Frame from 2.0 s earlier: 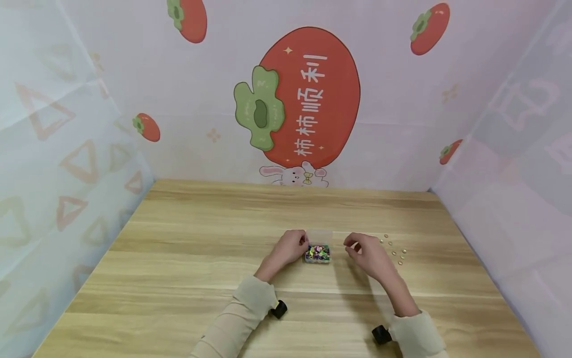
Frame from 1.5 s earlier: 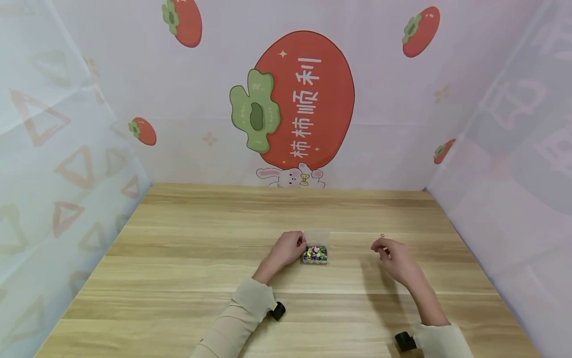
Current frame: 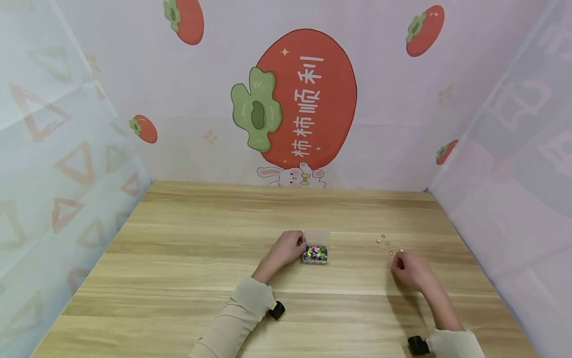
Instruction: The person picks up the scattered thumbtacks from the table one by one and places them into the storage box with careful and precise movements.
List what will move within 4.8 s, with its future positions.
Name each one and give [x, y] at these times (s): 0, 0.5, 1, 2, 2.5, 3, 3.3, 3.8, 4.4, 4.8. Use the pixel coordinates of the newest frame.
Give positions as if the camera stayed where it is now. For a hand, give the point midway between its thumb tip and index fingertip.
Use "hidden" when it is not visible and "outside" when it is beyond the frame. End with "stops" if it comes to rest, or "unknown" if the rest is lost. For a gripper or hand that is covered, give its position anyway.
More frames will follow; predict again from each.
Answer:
pinkish thumbtack: [392, 267] [384, 260] [365, 255] [333, 251] [318, 249] [316, 248] hidden hidden hidden hidden
right hand: [392, 271] [383, 266] [364, 257] [329, 253] [315, 252] [314, 248] [335, 249] [371, 253] [396, 262] [397, 264]

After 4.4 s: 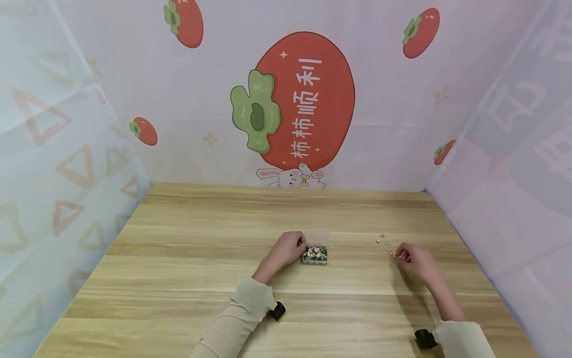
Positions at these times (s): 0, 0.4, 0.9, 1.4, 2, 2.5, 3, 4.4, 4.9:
small metallic thumbtack: [397, 262] [397, 261] [395, 259] [384, 254] [355, 245] [339, 245] [328, 244] hidden hidden
right hand: [395, 262] [396, 264] [396, 262] [383, 257] [353, 248] [337, 245] [325, 246] [357, 250] [381, 254]

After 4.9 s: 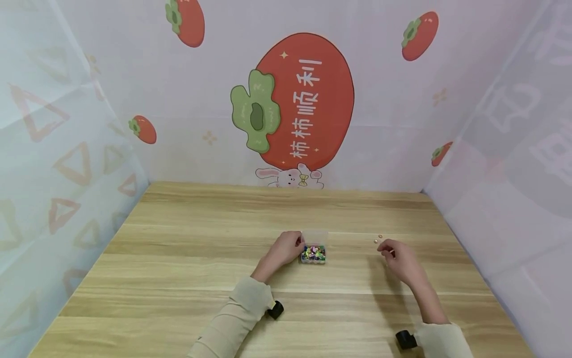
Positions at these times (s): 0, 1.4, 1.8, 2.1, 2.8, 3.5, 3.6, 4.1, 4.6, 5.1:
yellowish thumbtack: hidden [387, 262] [380, 260] [374, 259] [358, 257] [349, 256] [348, 255] [337, 254] [328, 251] [311, 248]
right hand: [378, 254] [389, 266] [381, 263] [373, 261] [357, 258] [348, 255] [347, 255] [335, 255] [326, 252] [309, 250]

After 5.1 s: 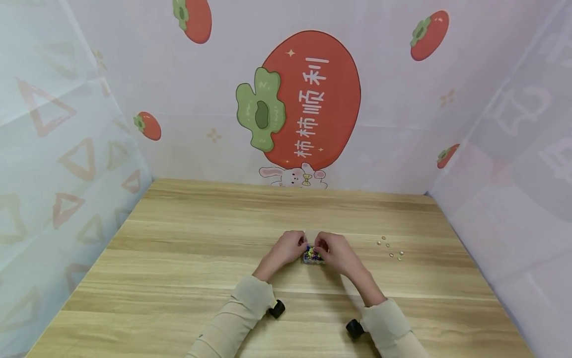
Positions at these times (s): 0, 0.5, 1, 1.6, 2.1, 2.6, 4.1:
small metallic thumbtack: [391, 256] [391, 256] [389, 255] [385, 255] [385, 254] [382, 259] [348, 253]
right hand: [312, 251] [330, 253] [367, 252] [381, 258] [383, 258] [381, 260] [348, 252]

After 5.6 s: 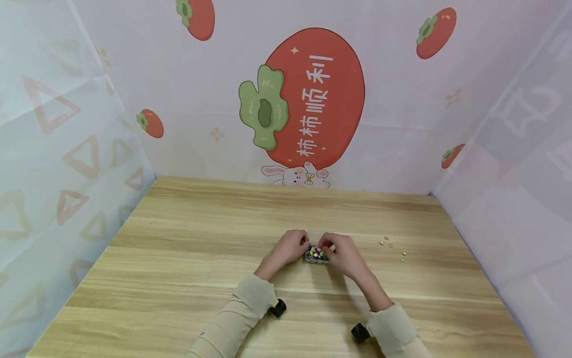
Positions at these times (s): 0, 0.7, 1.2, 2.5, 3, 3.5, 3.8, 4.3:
pale gold thumbtack: [402, 260] [402, 260] [402, 260] [401, 260] [386, 257] [375, 257] [371, 258] [367, 259]
right hand: [318, 250] [368, 253] [396, 264] [403, 264] [384, 260] [374, 260] [369, 261] [366, 260]

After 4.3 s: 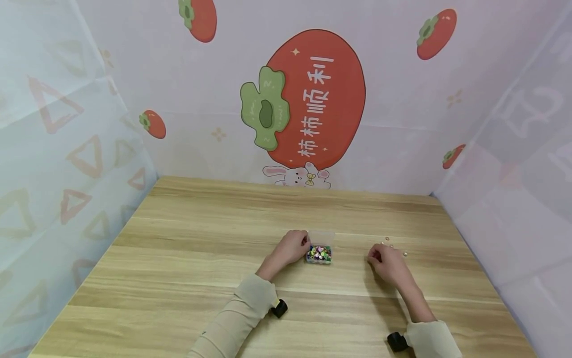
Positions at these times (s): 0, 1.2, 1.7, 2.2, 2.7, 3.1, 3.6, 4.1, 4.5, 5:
pale gold thumbtack: [368, 259] [349, 251] [335, 252] [329, 250] hidden hidden hidden hidden hidden hidden
shiny silver thumbtack: [382, 243] [382, 243] [382, 243] [382, 243] [382, 243] [382, 243] [382, 243] [380, 243] [376, 243] [365, 245]
right hand: [367, 260] [347, 254] [332, 256] [327, 255] [356, 242] [379, 242] [377, 245] [379, 248] [376, 246] [364, 246]

